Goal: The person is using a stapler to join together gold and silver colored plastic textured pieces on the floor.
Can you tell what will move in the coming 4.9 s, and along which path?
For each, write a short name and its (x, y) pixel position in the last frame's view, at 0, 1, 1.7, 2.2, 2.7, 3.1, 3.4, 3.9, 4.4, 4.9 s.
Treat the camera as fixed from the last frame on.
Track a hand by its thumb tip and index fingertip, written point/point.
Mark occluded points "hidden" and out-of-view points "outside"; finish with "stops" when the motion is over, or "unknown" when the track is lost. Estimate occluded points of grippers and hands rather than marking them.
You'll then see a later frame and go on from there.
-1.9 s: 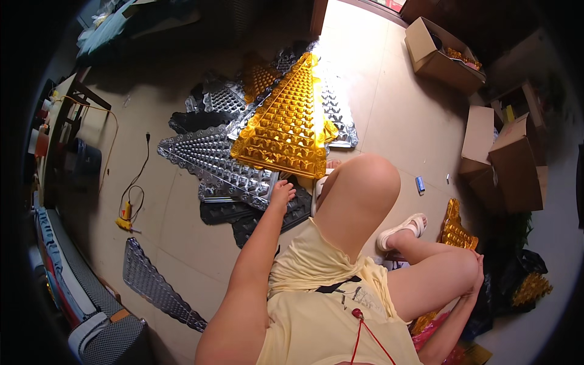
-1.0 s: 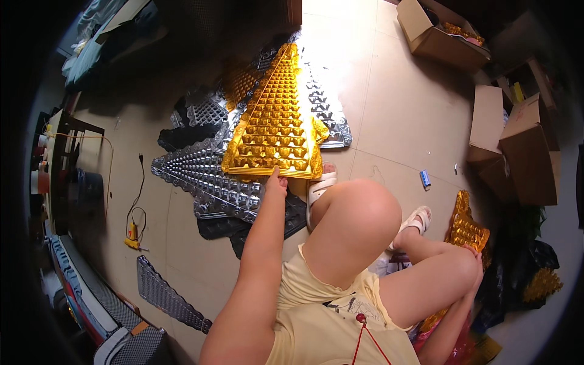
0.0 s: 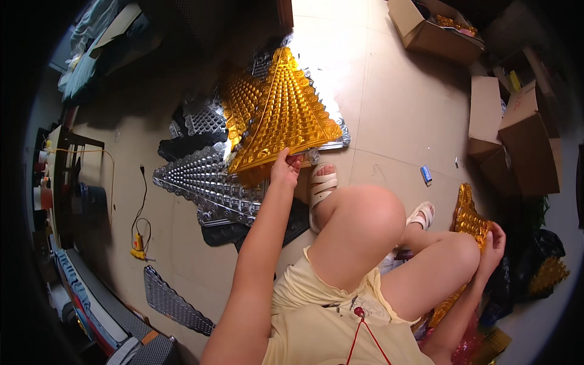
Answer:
gold embossed triangular plastic sheet: (285, 114) (445, 133) (473, 132) (392, 98) (340, 173) (346, 179) (348, 179) (350, 177) (359, 182) (386, 135)
left hand: (286, 147)/(289, 149) (404, 171)/(414, 201) (392, 187)/(411, 180) (336, 144)/(319, 125) (350, 203)/(350, 202) (358, 211)/(355, 209) (357, 211)/(354, 210) (357, 208)/(356, 206) (340, 187)/(339, 187) (337, 136)/(319, 119)
right hand: (491, 231)/(494, 223) (459, 119)/(455, 108) (549, 114)/(535, 86) (472, 140)/(430, 115) (387, 197)/(392, 191) (391, 207)/(398, 207) (396, 210)/(401, 214) (393, 219)/(395, 224) (398, 225)/(407, 217) (400, 201)/(408, 191)

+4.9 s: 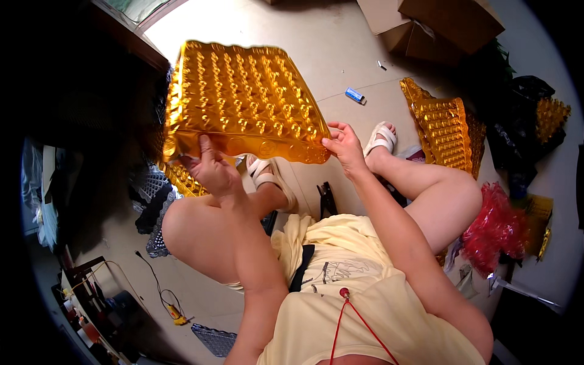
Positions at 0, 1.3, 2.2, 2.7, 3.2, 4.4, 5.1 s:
gold embossed triangular plastic sheet: (242, 100) (275, 139) stops
black plier stapler: (326, 199) (326, 199) (326, 199) (326, 199) (332, 197) (339, 180) (341, 175)
left hand: (202, 136)/(183, 134) (320, 168)/(321, 168) (319, 168)/(318, 167) (321, 166)/(317, 166) (320, 166)/(316, 165) (328, 162)/(324, 163) (329, 164)/(325, 165)
right hand: (324, 140)/(330, 125) (335, 156)/(339, 146) (341, 153)/(341, 152) (322, 213)/(339, 203) (329, 200)/(332, 204) (334, 186)/(336, 191) (331, 178)/(331, 182)

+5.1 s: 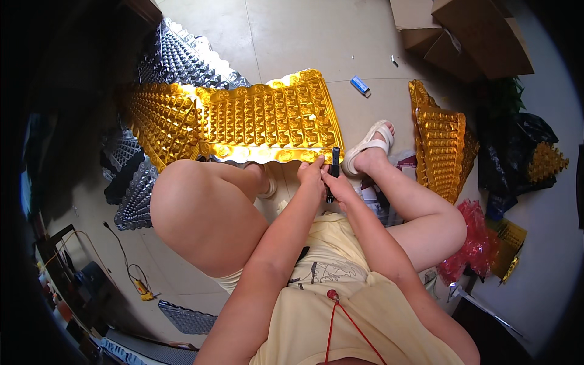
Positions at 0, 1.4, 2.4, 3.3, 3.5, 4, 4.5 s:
gold embossed triangular plastic sheet: (266, 119) (284, 124) (286, 125) (309, 131) (311, 131) (309, 129) (336, 109)
black plier stapler: (334, 171) (350, 171) (328, 170) (332, 184) (324, 180) (328, 172) (371, 149)
left hand: (321, 155)/(316, 155) (295, 152)/(289, 154) (303, 153)/(298, 156) (308, 156)/(305, 160) (307, 155)/(307, 162) (303, 152)/(302, 158) (289, 133)/(282, 138)
right hand: (322, 171)/(321, 175) (342, 168)/(341, 175) (317, 175)/(322, 183) (327, 177)/(325, 190) (317, 173)/(316, 185) (321, 180)/(327, 185) (366, 161)/(378, 159)

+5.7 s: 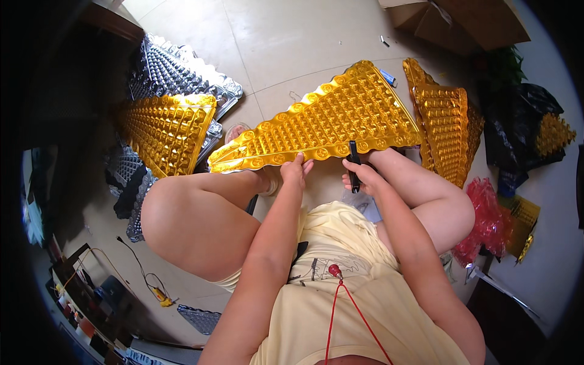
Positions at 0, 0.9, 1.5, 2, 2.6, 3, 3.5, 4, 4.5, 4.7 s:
black plier stapler: (353, 165) (325, 171) (324, 168) (325, 165) (310, 173) (307, 170) (296, 175) (294, 171) (307, 163) (302, 168)
left hand: (300, 152)/(301, 155) (302, 151)/(299, 157) (302, 151)/(297, 158) (301, 151)/(297, 156) (295, 154)/(291, 157) (294, 155)/(290, 157) (282, 156)/(277, 157) (282, 157)/(277, 159) (250, 157)/(251, 158) (242, 161)/(244, 163)
right hand: (344, 162)/(346, 172) (315, 167)/(316, 177) (312, 170)/(317, 177) (315, 173)/(322, 177) (299, 171)/(303, 183) (295, 173)/(299, 182) (287, 176)/(290, 187) (286, 176)/(291, 185) (299, 174)/(310, 178) (291, 177)/(300, 183)

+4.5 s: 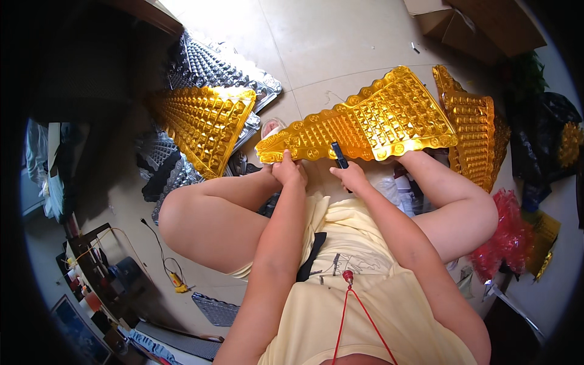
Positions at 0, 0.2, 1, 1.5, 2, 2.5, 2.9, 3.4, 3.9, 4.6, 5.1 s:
gold embossed triangular plastic sheet: (372, 123) (369, 123) (368, 128) (370, 128) (368, 128) (369, 129) (371, 130) (370, 129) (373, 129) (379, 120) (403, 115)
black plier stapler: (340, 160) (335, 164) (307, 178) (318, 174) (302, 182) (298, 189) (290, 183) (290, 181) (292, 180) (307, 170) (337, 170)
left hand: (286, 150)/(287, 151) (279, 152)/(279, 155) (283, 159)/(285, 162) (268, 161)/(266, 163) (263, 162)/(260, 163) (265, 160)/(263, 161) (270, 162)/(268, 163) (272, 162)/(270, 163) (277, 162)/(274, 164) (262, 145)/(261, 145) (282, 131)/(283, 122)
right hand: (332, 170)/(342, 174) (325, 171)/(333, 179) (296, 177)/(301, 185) (307, 182)/(314, 186) (293, 187)/(293, 193) (288, 197)/(288, 199) (281, 191)/(281, 194) (281, 190)/(283, 195) (284, 191)/(286, 197) (308, 188)/(320, 174) (342, 180)/(349, 170)

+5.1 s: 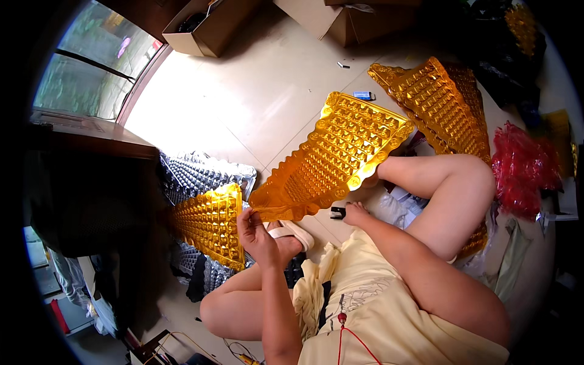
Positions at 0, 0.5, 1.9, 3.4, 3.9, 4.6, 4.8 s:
gold embossed triangular plastic sheet: (333, 155) (287, 200) (283, 102) (216, 172) stops
gold embossed triangular plastic sheet: (212, 222) (212, 222) (208, 228) (219, 201) (264, 170) (250, 179) (177, 149)
silver embossed triangular plastic sheet: hidden hidden (243, 219) (243, 219) (216, 220) (222, 215) (215, 217)
left hand: (257, 216)/(254, 209) (197, 271)/(173, 260) (228, 258)/(224, 256) (247, 215)/(240, 207) (239, 255)/(230, 262) (243, 245)/(244, 246) (240, 229)/(238, 225)
right hand: (345, 219)/(349, 207) (357, 172)/(362, 169) (301, 60)/(294, 55) (251, 189)/(254, 189) (300, 145)/(300, 145) (247, 148)/(248, 152) (136, 157)/(132, 164)

